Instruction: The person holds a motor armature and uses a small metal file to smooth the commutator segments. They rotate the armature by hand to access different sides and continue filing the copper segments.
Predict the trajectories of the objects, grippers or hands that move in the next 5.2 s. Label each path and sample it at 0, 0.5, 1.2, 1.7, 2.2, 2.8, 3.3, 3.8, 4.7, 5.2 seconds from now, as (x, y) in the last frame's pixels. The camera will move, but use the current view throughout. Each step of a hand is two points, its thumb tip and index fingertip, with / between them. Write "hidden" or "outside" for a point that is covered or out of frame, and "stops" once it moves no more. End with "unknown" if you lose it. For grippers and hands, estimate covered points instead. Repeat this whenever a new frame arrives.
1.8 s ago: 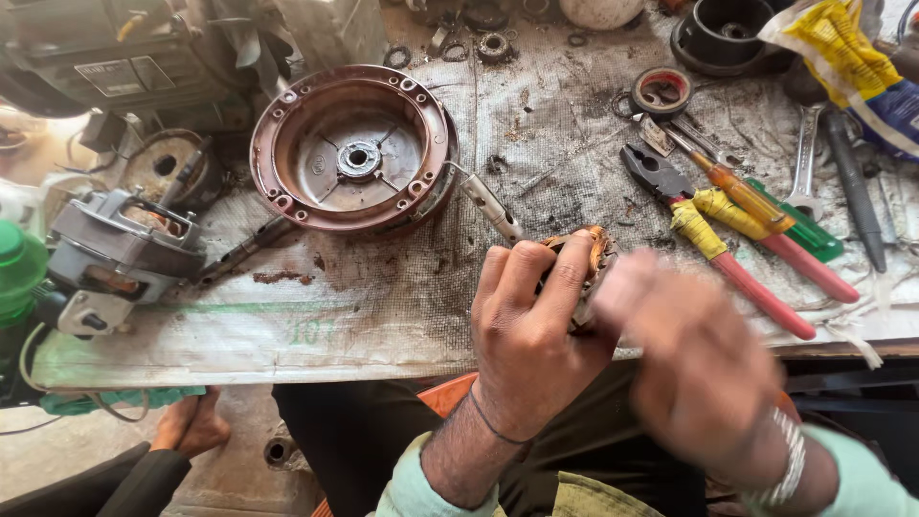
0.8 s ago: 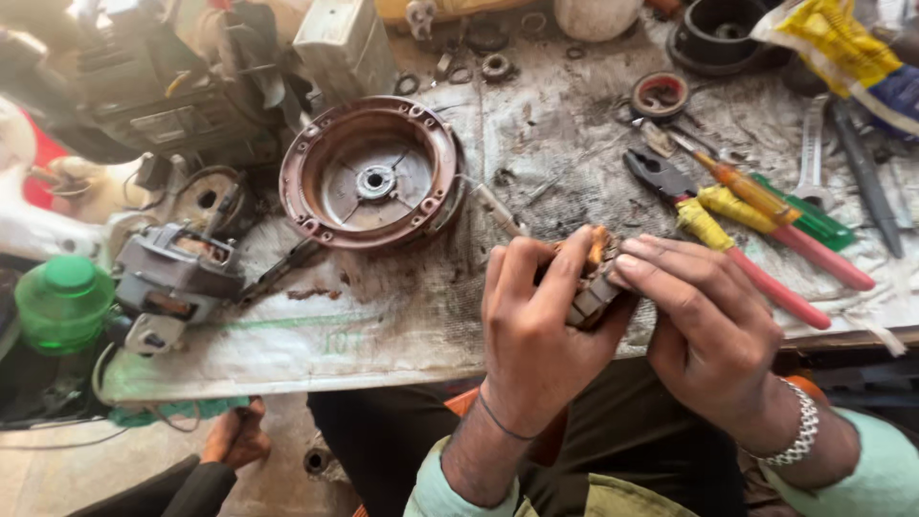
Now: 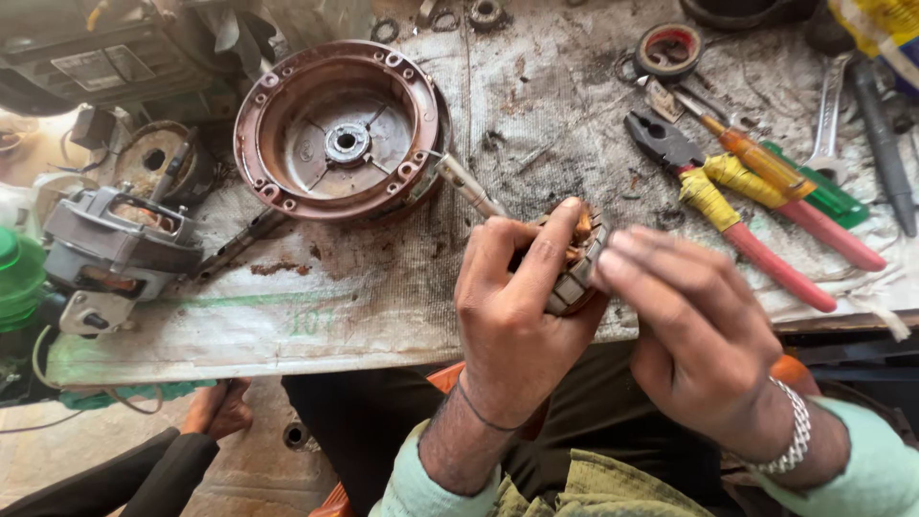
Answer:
motor armature with copper windings and shaft: (570, 257) (568, 254) (570, 247) (559, 241) stops
folded dark red sandpaper: hidden hidden hidden hidden hidden hidden (599, 235) (595, 242) (575, 288) hidden
left hand: (604, 269)/(574, 200) (587, 269)/(570, 200) (594, 265)/(572, 196) (577, 262)/(563, 193) (586, 261)/(565, 194) (588, 259)/(568, 196) (597, 255)/(569, 193) (595, 257)/(564, 195) (583, 257)/(560, 188) (590, 253)/(561, 187)
right hand: (642, 270)/(614, 252) (636, 306)/(585, 274) (648, 297)/(611, 272) (636, 277)/(593, 257) (636, 271)/(601, 249) (643, 267)/(607, 239) (649, 258)/(609, 231) (647, 254)/(609, 229) (628, 286)/(589, 257) (637, 292)/(593, 258)

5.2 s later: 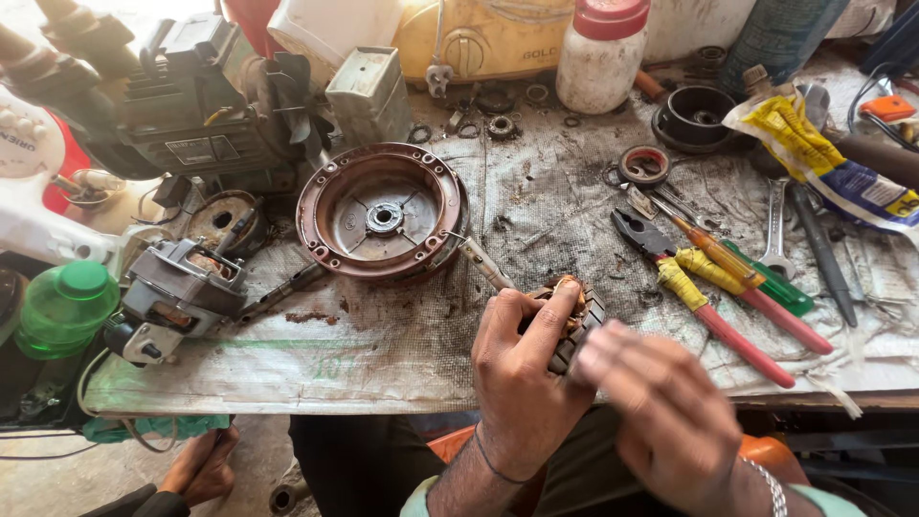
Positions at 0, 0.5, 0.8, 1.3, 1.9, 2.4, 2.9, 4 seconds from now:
motor armature with copper windings and shaft: (570, 325) (571, 322) (570, 322) (571, 323) (572, 322) (569, 317) (570, 320) (559, 308)
left hand: (593, 338)/(570, 280) (595, 336)/(570, 282) (589, 340)/(572, 282) (602, 340)/(576, 284) (601, 341)/(576, 281) (603, 336)/(560, 262) (616, 354)/(548, 266) (587, 332)/(552, 271)
right hand: (634, 374)/(596, 341) (653, 347)/(614, 321) (642, 354)/(605, 333) (642, 337)/(612, 317) (644, 332)/(612, 313) (636, 325)/(614, 306) (637, 325)/(618, 303) (616, 325)/(605, 293)

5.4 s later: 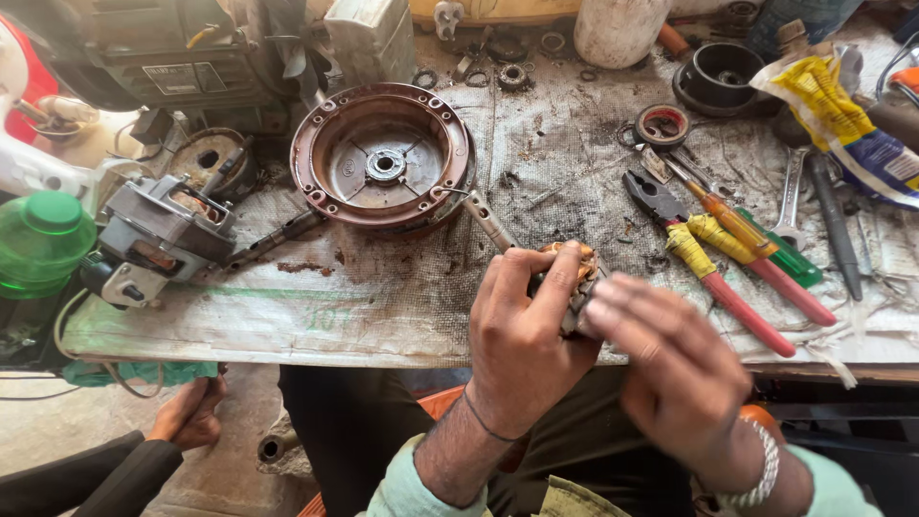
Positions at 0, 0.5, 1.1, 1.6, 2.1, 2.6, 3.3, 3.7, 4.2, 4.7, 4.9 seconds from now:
left hand: (584, 305)/(575, 240) (587, 300)/(572, 239) (597, 303)/(575, 238) (591, 305)/(573, 237) (589, 303)/(570, 239) (579, 303)/(566, 236) (585, 313)/(580, 242) (599, 301)/(577, 236) (612, 293)/(581, 232) (595, 298)/(576, 241) (592, 300)/(576, 242)
right hand: (639, 320)/(600, 296) (644, 319)/(603, 300) (652, 307)/(617, 279) (657, 316)/(618, 285) (651, 311)/(613, 283) (644, 323)/(601, 297) (654, 321)/(614, 298) (646, 286)/(618, 264) (650, 279)/(629, 246) (638, 280)/(622, 251) (646, 305)/(614, 275)

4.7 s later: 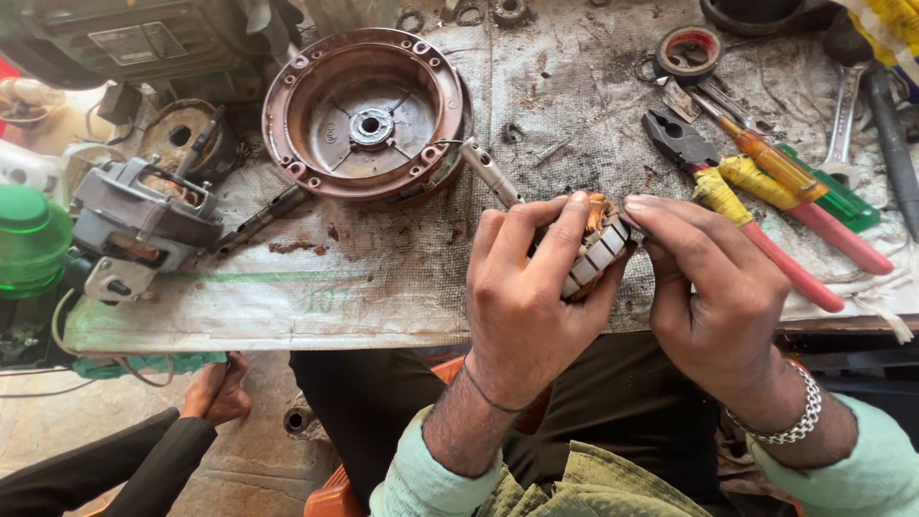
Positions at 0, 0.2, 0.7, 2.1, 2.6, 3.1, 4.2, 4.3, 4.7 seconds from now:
motor armature with copper windings and shaft: (593, 241) (586, 246) (596, 248) (592, 249) (584, 245) (574, 238) (585, 243) stops
folded dark red sandpaper: (636, 227) hidden hidden hidden (669, 207) (722, 205) (698, 232) (685, 238) (665, 240)
left hand: (610, 256)/(587, 194) (607, 258)/(588, 195) (601, 282)/(596, 200) (602, 261)/(591, 199) (612, 257)/(589, 196) (617, 253)/(580, 192) (626, 254)/(592, 200) stops
right hand: (658, 232)/(640, 202) (668, 261)/(631, 230) (668, 279)/(623, 242) (668, 262)/(637, 240) (682, 219)/(676, 190) (735, 196)/(716, 163) (671, 228)/(674, 194) (660, 234)/(661, 199) (653, 234)/(649, 203)

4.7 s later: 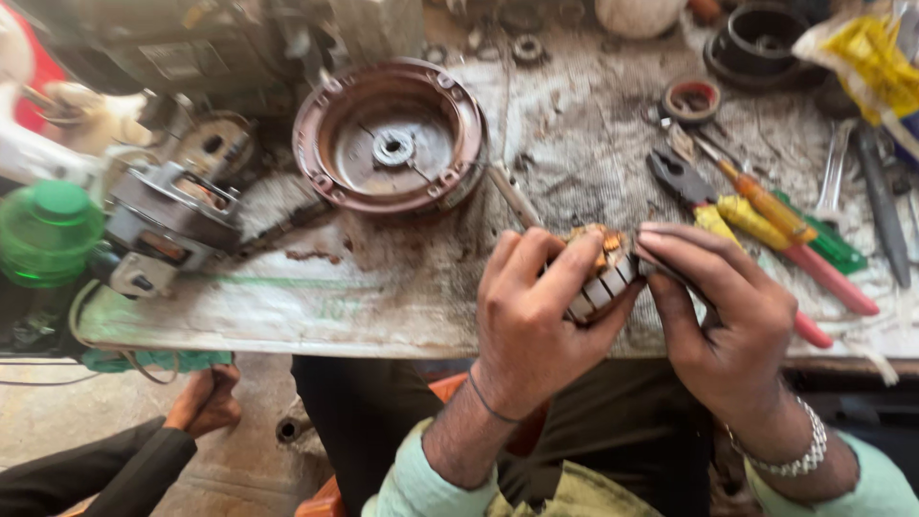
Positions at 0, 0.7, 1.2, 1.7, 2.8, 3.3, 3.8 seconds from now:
folded dark red sandpaper: (668, 271) hidden hidden (669, 263) (665, 253) stops
left hand: (628, 283)/(603, 232) (623, 299)/(608, 232) (622, 288)/(606, 232) (641, 295)/(607, 268) (626, 315)/(599, 292) (620, 311)/(593, 295) (623, 309)/(589, 293)
right hand: (656, 265)/(654, 236) (686, 287)/(655, 260) (674, 311)/(639, 284) (674, 265)/(672, 242) (628, 324)/(627, 283) (621, 318)/(627, 280) (623, 304)/(646, 270)

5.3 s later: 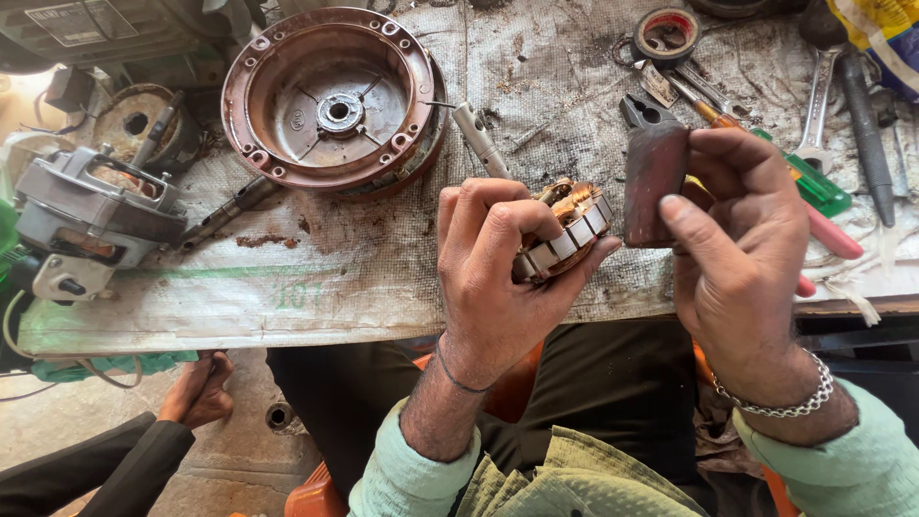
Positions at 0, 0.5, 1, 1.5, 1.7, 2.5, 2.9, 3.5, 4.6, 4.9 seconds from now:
folded dark red sandpaper: (655, 184) (687, 189) (694, 190) (703, 199) (705, 201) (732, 182) (725, 182) (713, 182) (635, 224) (638, 242)
left hand: (611, 242)/(551, 225) (618, 245)/(550, 223) (616, 242)/(552, 222) (620, 240)/(560, 218) (619, 239)/(559, 217) (619, 238)/(559, 215) (620, 241)/(555, 223) (619, 239)/(556, 220) (603, 239)/(556, 216) (600, 233)/(562, 198)
right hand: (675, 203)/(707, 135) (685, 198)/(729, 132) (698, 179)/(747, 159) (682, 207)/(711, 149) (702, 208)/(731, 109) (795, 148)/(711, 173) (792, 146)/(706, 165) (790, 135)/(699, 174) (646, 243)/(640, 201) (604, 266)/(632, 216)

